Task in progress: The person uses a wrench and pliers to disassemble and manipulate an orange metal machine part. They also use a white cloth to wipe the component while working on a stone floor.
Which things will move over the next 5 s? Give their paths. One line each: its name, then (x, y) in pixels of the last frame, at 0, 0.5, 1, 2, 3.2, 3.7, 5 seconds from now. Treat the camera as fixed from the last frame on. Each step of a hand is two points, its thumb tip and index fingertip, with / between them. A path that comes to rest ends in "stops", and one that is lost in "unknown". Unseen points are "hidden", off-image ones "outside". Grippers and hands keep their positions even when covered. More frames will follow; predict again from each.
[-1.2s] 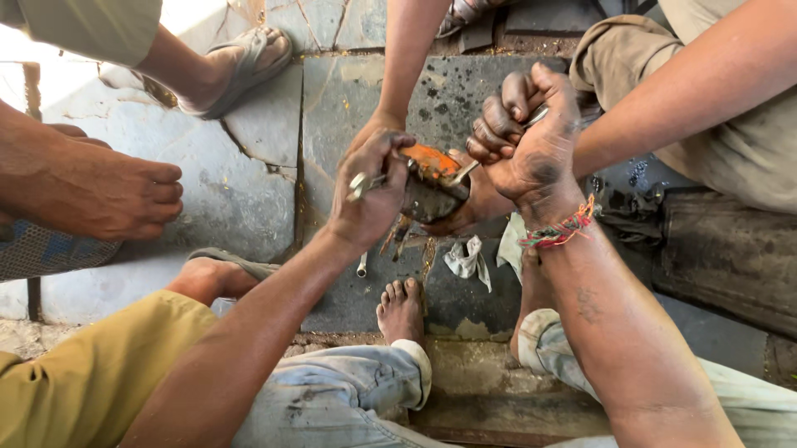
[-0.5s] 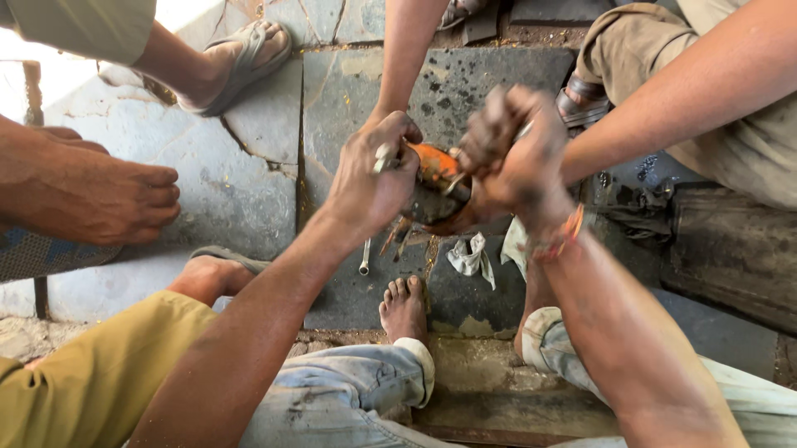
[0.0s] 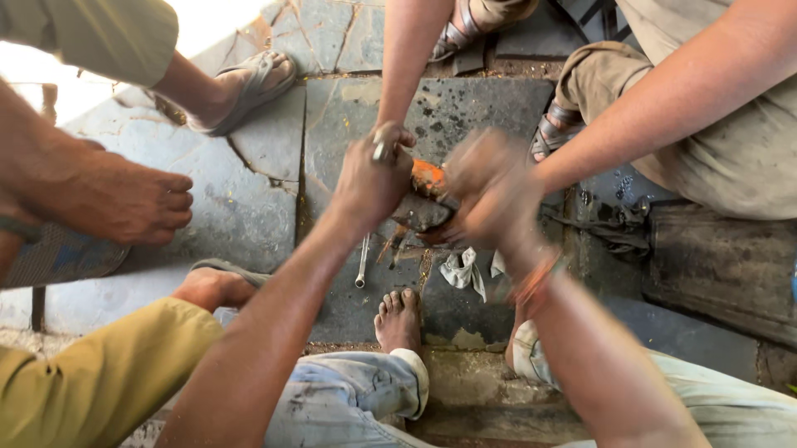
short silver combination wrench: (386, 148) (369, 188) (390, 162) (383, 163) (384, 140) (368, 211) (360, 213)
long silver wrench: (479, 182) (480, 153) (446, 223) (460, 182) (425, 284) (476, 156) (482, 160)
left hand: (400, 158)/(405, 146) (388, 162)/(397, 142) (402, 153)/(412, 139) (396, 157)/(406, 135) (397, 153)/(403, 144) (380, 169)/(387, 156) (376, 176)/(387, 166)
right hand: (472, 160)/(478, 186) (503, 89)/(504, 129) (419, 210)/(437, 223) (480, 110)/(486, 151) (400, 254)/(422, 264) (506, 86)/(501, 130) (515, 88)/(505, 134)

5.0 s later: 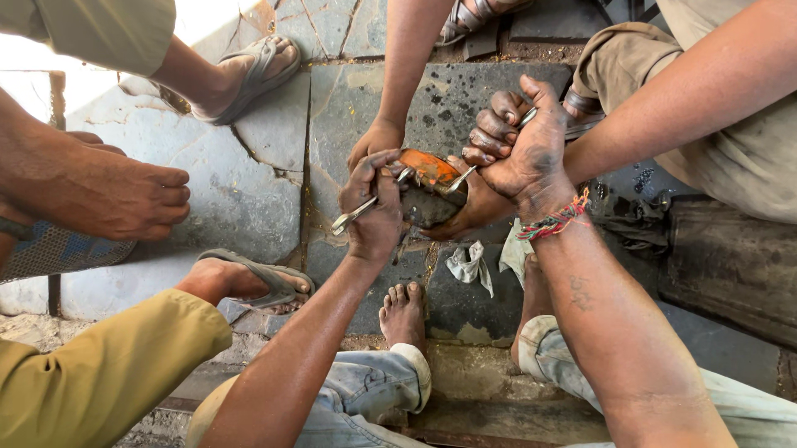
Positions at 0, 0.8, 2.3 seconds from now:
short silver combination wrench: (367, 204) (361, 182) (365, 187)
long silver wrench: (492, 151) (488, 176) (491, 171)
right hand: (527, 76)/(515, 123) (504, 148)/(494, 178) (514, 130)/(504, 183)

